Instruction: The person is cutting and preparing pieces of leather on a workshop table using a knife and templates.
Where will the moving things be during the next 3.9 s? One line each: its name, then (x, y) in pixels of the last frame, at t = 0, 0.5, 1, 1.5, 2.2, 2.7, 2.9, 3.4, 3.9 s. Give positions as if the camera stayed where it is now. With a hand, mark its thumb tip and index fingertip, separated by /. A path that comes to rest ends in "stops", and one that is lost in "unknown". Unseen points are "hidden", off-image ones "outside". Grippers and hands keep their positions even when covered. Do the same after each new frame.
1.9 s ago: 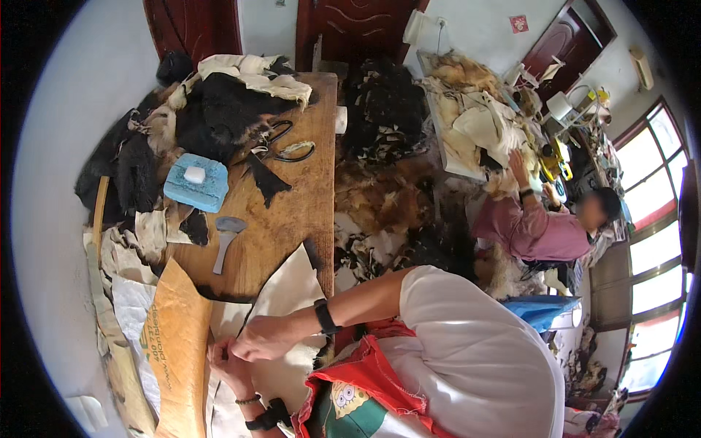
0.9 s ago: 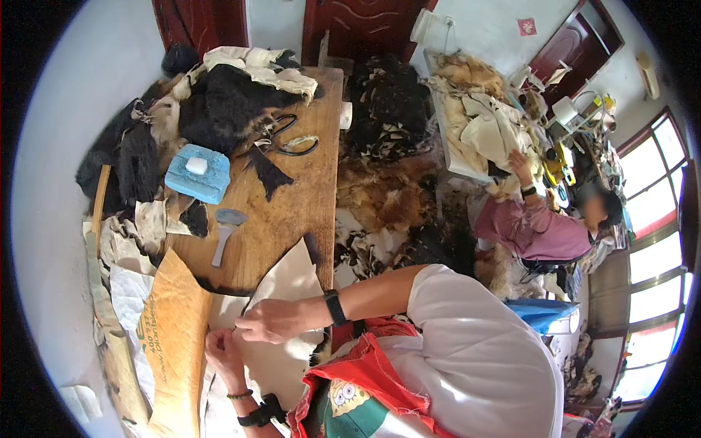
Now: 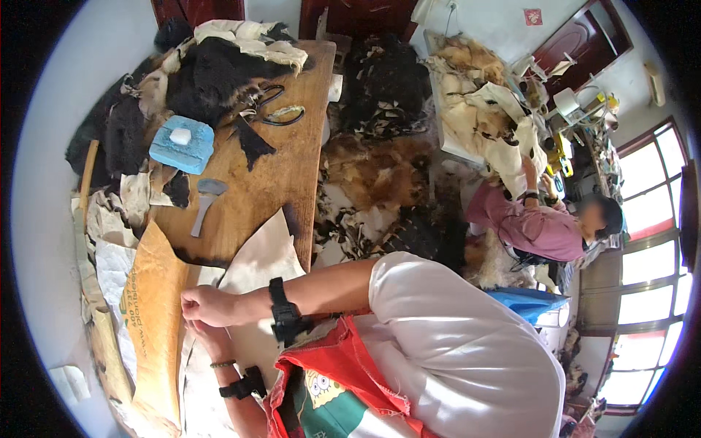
left hand: (209, 305)/(202, 300) (227, 310)/(210, 290) (264, 298)/(263, 302) (330, 322)/(330, 327) (360, 387)/(359, 385) (373, 423)/(377, 422) (355, 425)/(362, 423) (279, 414)/(267, 413) (317, 420)/(321, 420)
right hand: (188, 307)/(192, 306) (218, 269)/(220, 265) (251, 298)/(253, 298) (315, 311)/(318, 306) (353, 394)/(354, 388) (369, 420)/(374, 416) (372, 380)/(376, 383) (411, 310)/(411, 313) (383, 350)/(384, 349)

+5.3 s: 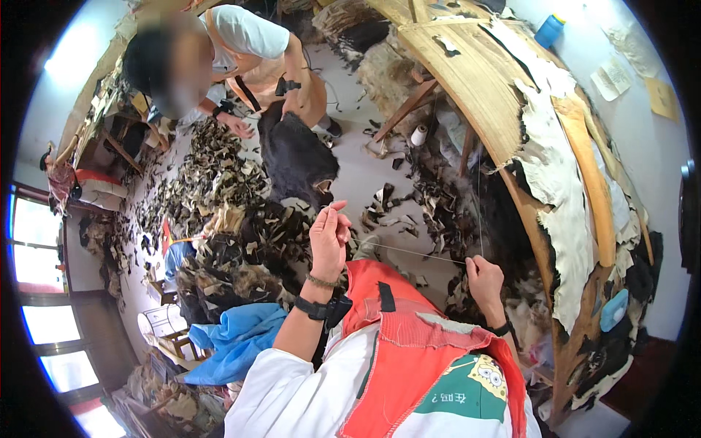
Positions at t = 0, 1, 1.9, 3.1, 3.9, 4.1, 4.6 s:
needle with white thread: (411, 252) (411, 227) (461, 247) (466, 239) (466, 234) (470, 241) (469, 246)
left hand: (332, 209)/(343, 204) (411, 226)/(418, 199) (455, 249)/(455, 253) (455, 241)/(453, 245) (454, 230)/(455, 231) (461, 241)/(461, 239) (463, 243)/(467, 237)
right hand: (469, 259)/(475, 269) (421, 239)/(407, 231) (472, 235)/(472, 233) (478, 232)/(477, 237) (477, 241)/(473, 242) (480, 245)/(477, 245) (476, 251)/(472, 247)

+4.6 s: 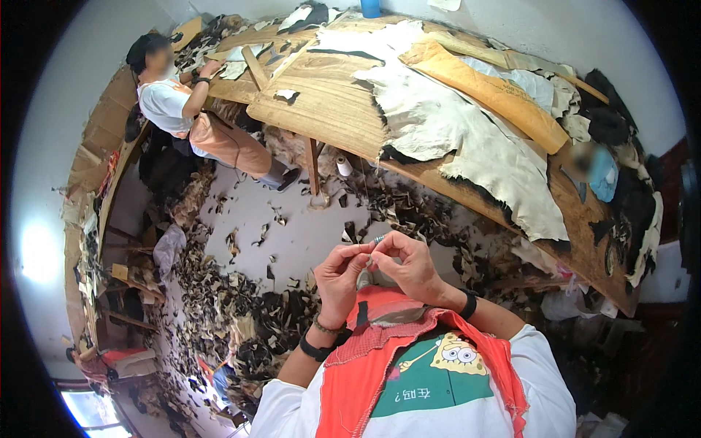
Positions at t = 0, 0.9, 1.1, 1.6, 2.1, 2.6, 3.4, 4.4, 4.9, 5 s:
needle with white thread: (370, 255) (372, 251) (376, 251) (374, 253) (373, 254) (382, 239) (384, 266) (230, 292) (215, 319) (214, 319)
left hand: (364, 256)/(365, 248) (372, 259)/(373, 252) (375, 259)/(375, 250) (375, 261)/(375, 251) (375, 262)/(377, 258) (315, 244)/(318, 251) (216, 297)/(216, 297) (156, 387)/(160, 387) (132, 394)/(132, 390) (129, 392)/(129, 388)
right hand: (377, 255)/(374, 253) (378, 251)/(381, 250) (380, 250)/(385, 252) (379, 254)/(386, 254) (380, 254)/(383, 253) (453, 217)/(452, 219) (563, 189)/(559, 188) (357, 153)/(358, 153) (403, 158)/(412, 157) (411, 163)/(417, 159)

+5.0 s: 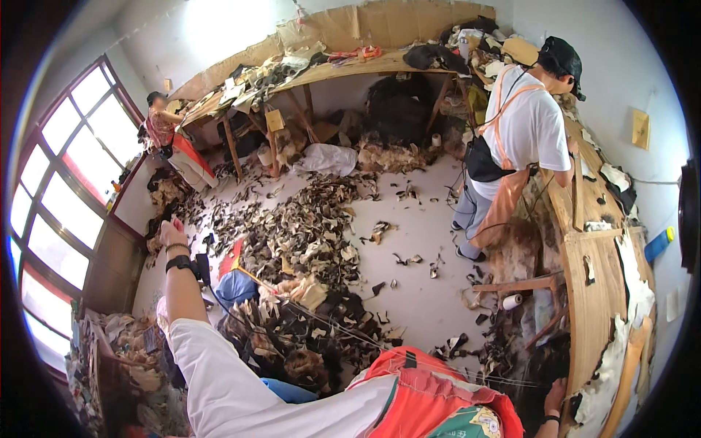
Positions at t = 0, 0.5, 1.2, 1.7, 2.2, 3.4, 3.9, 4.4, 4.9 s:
needle with white thread: (356, 337) (376, 335) (468, 430) outside outside hidden hidden hidden hidden
left hand: (165, 222)/(170, 219) (164, 205)/(163, 208) (472, 220)/(473, 224) outside outside outside (564, 436)/(583, 426) outside/(589, 436) outside
right hand: (556, 383)/(559, 383) (558, 375)/(557, 372) outside outside outside outside outside unknown

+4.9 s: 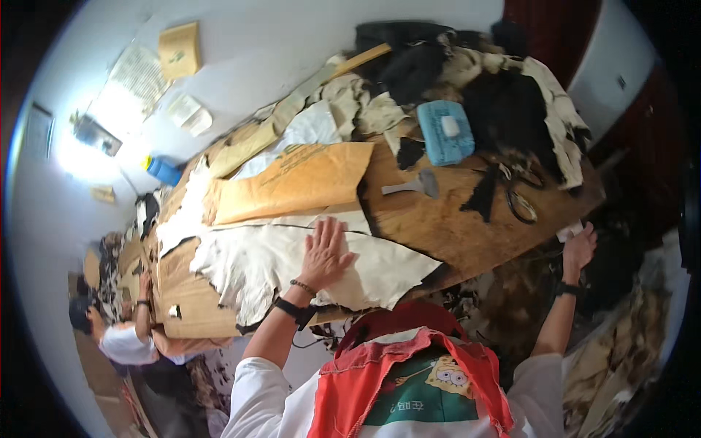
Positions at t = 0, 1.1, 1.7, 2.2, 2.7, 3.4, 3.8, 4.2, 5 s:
orange and white pattern template sheet: (290, 184) (303, 174) (269, 202) (294, 217) (290, 234) (293, 228) (280, 228) (295, 229) (295, 229)
left hand: (354, 255)/(340, 223) (263, 317)/(263, 307) (261, 305)/(262, 294) (324, 266)/(322, 238) (342, 312)/(341, 301) (335, 298)/(333, 280) (337, 278)/(339, 266) (352, 321)/(345, 297) (341, 330)/(338, 310)
right hand: (569, 230)/(583, 222) (348, 160)/(358, 129) (335, 245)/(338, 245) (373, 286)/(375, 280) (366, 270)/(348, 242) (335, 266)/(320, 246) (341, 245)/(326, 238) (343, 278)/(323, 245) (397, 297)/(392, 266)

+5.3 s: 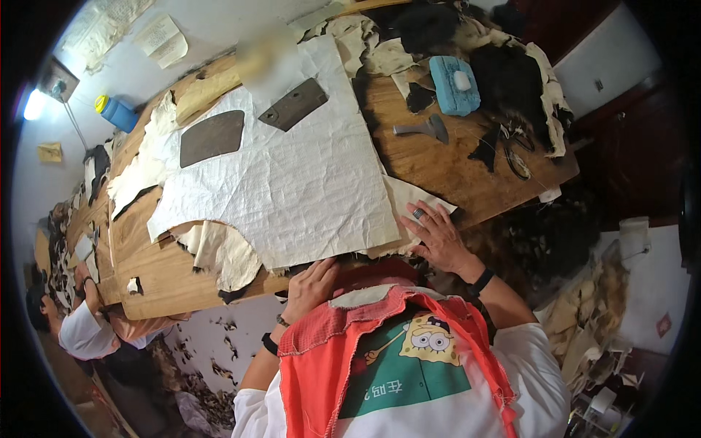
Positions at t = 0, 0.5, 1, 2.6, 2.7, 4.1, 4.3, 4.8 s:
wide-bladed metal leather knife: (424, 129) (424, 129) (409, 133) (416, 179) (417, 179) (359, 183) (364, 183) (368, 184)
large cream hide with black fur: (225, 254) (225, 254) (225, 254) (225, 254) (225, 254) (398, 228) (395, 233) (394, 237)
left hand: (339, 289)/(336, 265) (343, 287)/(338, 264) (347, 281)/(339, 261) (347, 278)/(344, 263) (344, 279)/(341, 263) (371, 184)/(371, 188) (372, 186)/(371, 186) (377, 186)/(372, 183)
right hand: (409, 249)/(404, 218) (423, 159)/(412, 144) (416, 132)/(406, 124) (414, 182)/(414, 176) (416, 183)/(416, 176) (393, 181)/(396, 178) (390, 186)/(391, 175) (385, 181)/(387, 169)

